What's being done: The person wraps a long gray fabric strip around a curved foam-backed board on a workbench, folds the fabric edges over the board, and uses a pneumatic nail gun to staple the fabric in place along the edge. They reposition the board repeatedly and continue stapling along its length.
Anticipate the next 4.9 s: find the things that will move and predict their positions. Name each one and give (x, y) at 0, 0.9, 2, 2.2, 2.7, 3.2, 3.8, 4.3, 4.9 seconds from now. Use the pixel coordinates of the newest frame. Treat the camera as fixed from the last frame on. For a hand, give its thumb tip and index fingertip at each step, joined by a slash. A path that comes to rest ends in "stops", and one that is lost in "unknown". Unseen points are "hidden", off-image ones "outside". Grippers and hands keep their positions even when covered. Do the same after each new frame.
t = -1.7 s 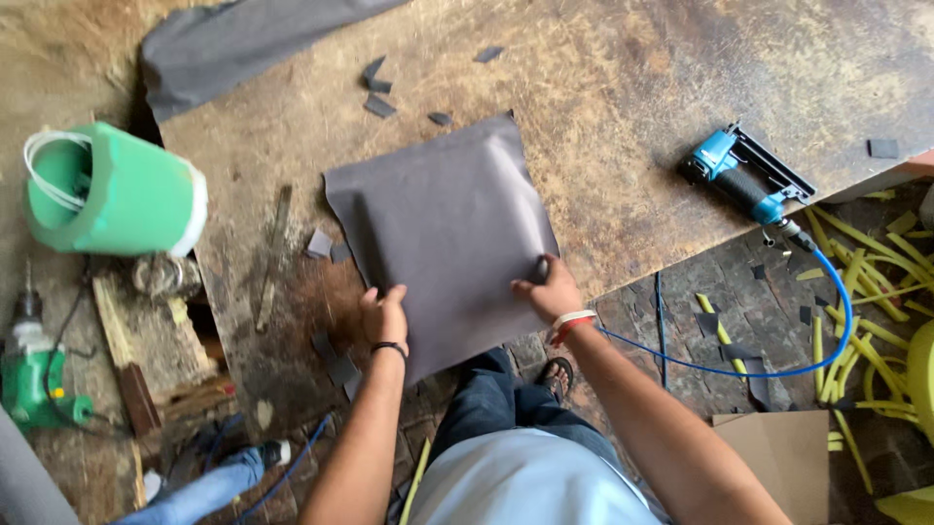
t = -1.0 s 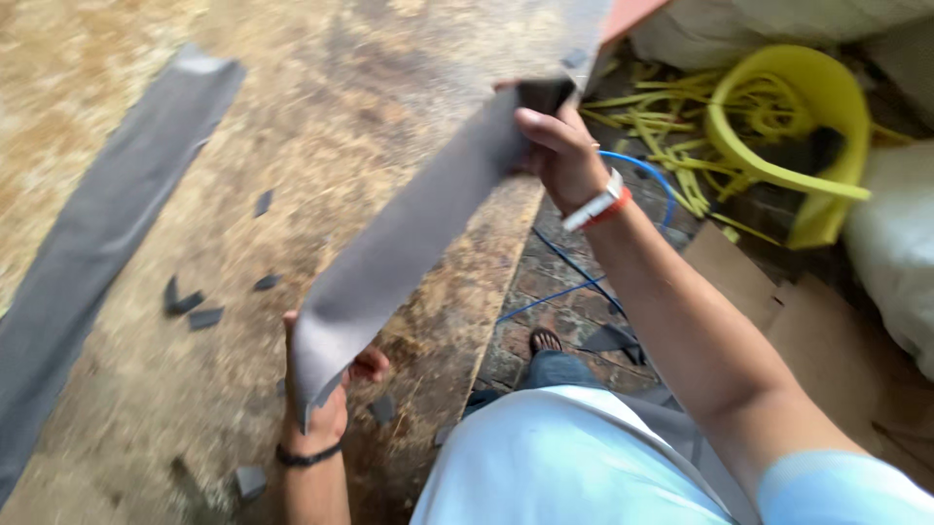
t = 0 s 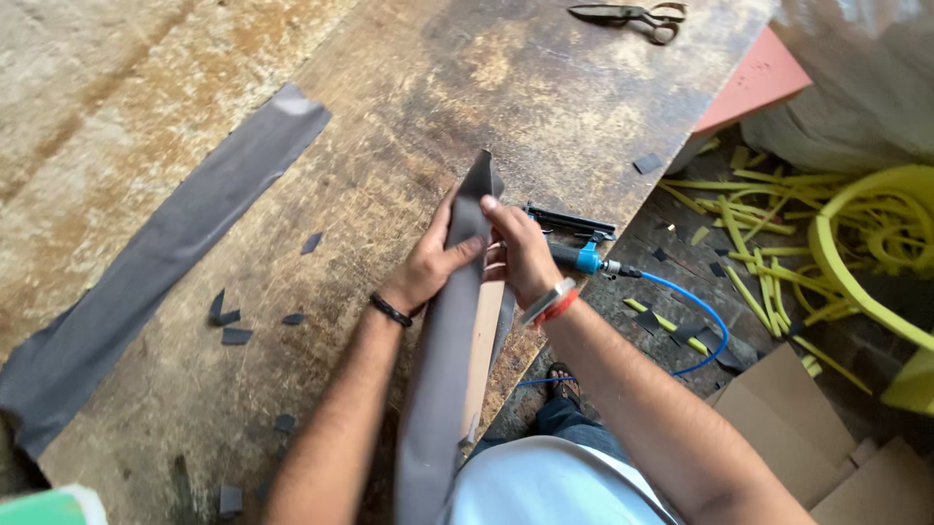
gray fabric-covered padded board: (455, 335) (435, 334) (446, 327) (437, 322) (409, 247) (381, 245) (382, 246) (396, 231) (394, 240)
blue pneumatic staple gun: (566, 245) (566, 245) (537, 221) (539, 217) (532, 237) (532, 237) (528, 231) (439, 312) (519, 227)
left hand: (480, 235)/(464, 178) (448, 239)/(434, 186) (459, 247)/(442, 168) (430, 233)/(413, 159) (394, 207)/(365, 168) (372, 314)/(337, 266) (397, 333)/(335, 288) (406, 332)/(341, 273) (402, 329)/(341, 274)
right hand: (492, 203)/(484, 223) (496, 245)/(515, 239) (535, 246)/(528, 221) (535, 237)/(540, 225) (467, 317)/(451, 253) (414, 351)/(375, 296) (517, 263)/(524, 211) (459, 326)/(442, 293) (514, 254)/(501, 211)

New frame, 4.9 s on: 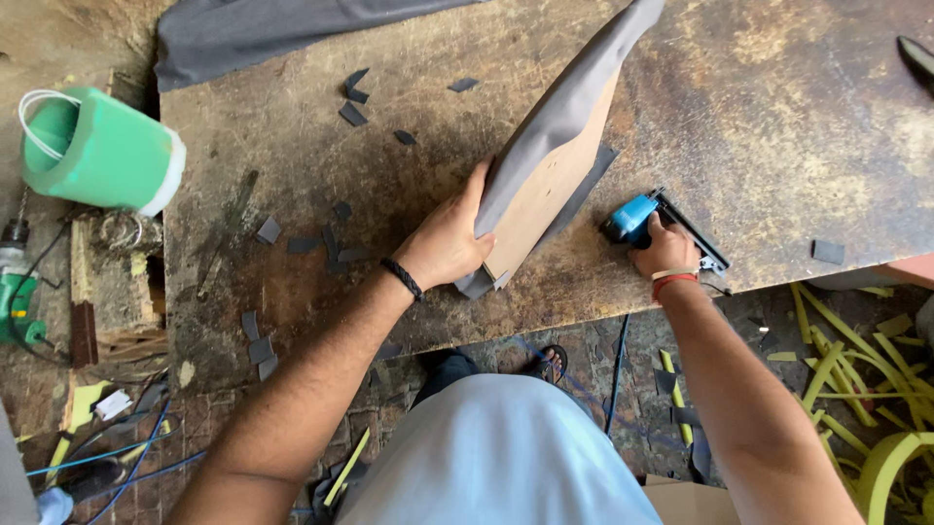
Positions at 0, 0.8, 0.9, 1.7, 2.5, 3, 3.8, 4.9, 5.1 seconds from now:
gray fabric-covered padded board: (552, 157) (561, 176) (572, 176) (582, 179) (585, 148) (468, 207) (381, 244) (380, 257) (366, 261)
left hand: (494, 238)/(484, 150) (515, 256)/(505, 170) (521, 262)/(511, 177) (533, 268)/(524, 181) (534, 242)/(510, 177) (397, 239)/(427, 220) (395, 223)/(343, 157) (353, 150)/(318, 107) (337, 163)/(302, 97)
right hand: (626, 251)/(650, 204) (497, 316)/(511, 312) (502, 303)/(507, 305) (532, 346)/(549, 357) (640, 257)/(661, 210) (525, 179)/(510, 118) (391, 85)/(397, 108) (354, 100)/(348, 118) (429, 173)/(443, 172)

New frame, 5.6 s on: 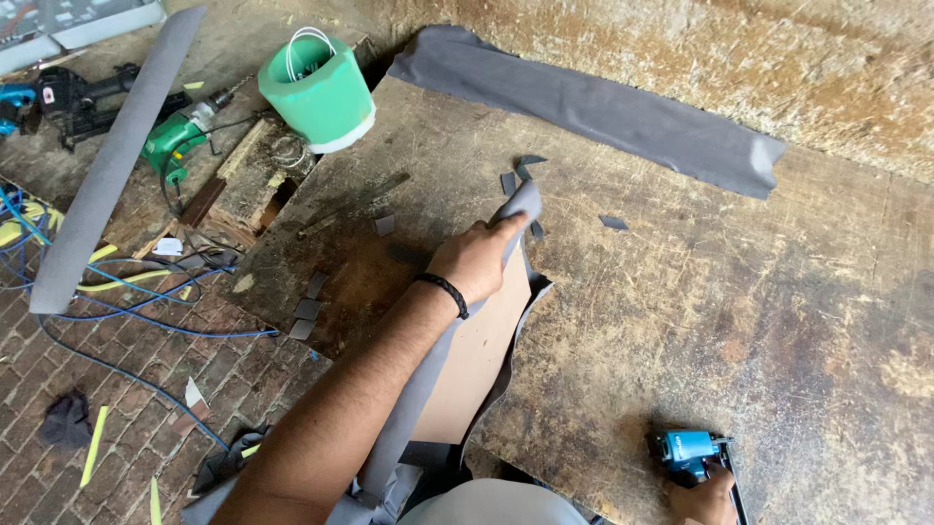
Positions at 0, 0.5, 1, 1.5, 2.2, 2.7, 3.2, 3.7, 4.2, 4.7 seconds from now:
gray fabric-covered padded board: (460, 347) (459, 353) (460, 335) (493, 255) (476, 238) (499, 234) (474, 245) (491, 248) (495, 254) (543, 267)
blue pneumatic staple gun: (698, 467) (591, 301) (598, 307) (590, 351) (590, 351) (590, 351) (589, 360) (523, 325) (560, 332) (566, 356)
left hand: (494, 257)/(524, 211) (490, 253)/(521, 210) (489, 244)/(513, 187) (470, 271)/(459, 221) (397, 259)/(440, 275) (440, 289)/(435, 258) (429, 298)/(409, 259) (454, 310)/(424, 251) (468, 319)/(441, 253) (546, 318)/(537, 238)
right hand: (667, 479)/(719, 465) (567, 306)/(580, 296) (577, 322)/(590, 314) (524, 325)/(504, 327) (416, 319)/(418, 333) (453, 317)/(450, 331) (570, 391)/(600, 351) (527, 353)/(529, 312) (558, 356)/(573, 332) (594, 224)/(560, 241)

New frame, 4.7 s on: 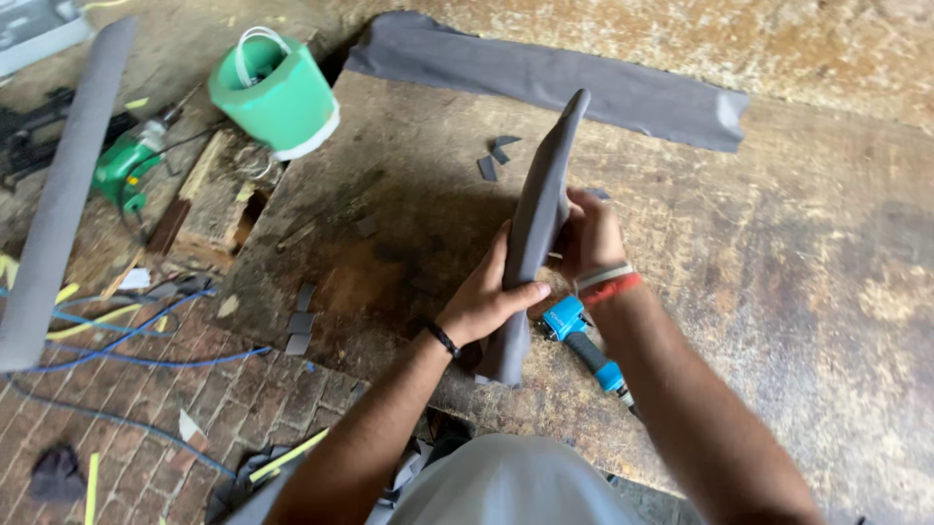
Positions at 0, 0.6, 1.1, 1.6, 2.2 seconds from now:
gray fabric-covered padded board: (533, 241) (521, 249) (496, 241) (498, 245) (506, 257)
blue pneumatic staple gun: (584, 343) (584, 343) (584, 343) (588, 330) (621, 229)
left hand: (546, 291)/(524, 213) (555, 184)/(530, 137) (501, 225)/(502, 147) (482, 224)/(505, 150) (500, 238)/(525, 154)
right hand: (576, 192)/(545, 213) (549, 199)/(532, 203) (528, 179)/(512, 197) (556, 339)/(582, 305) (581, 236)/(588, 224)

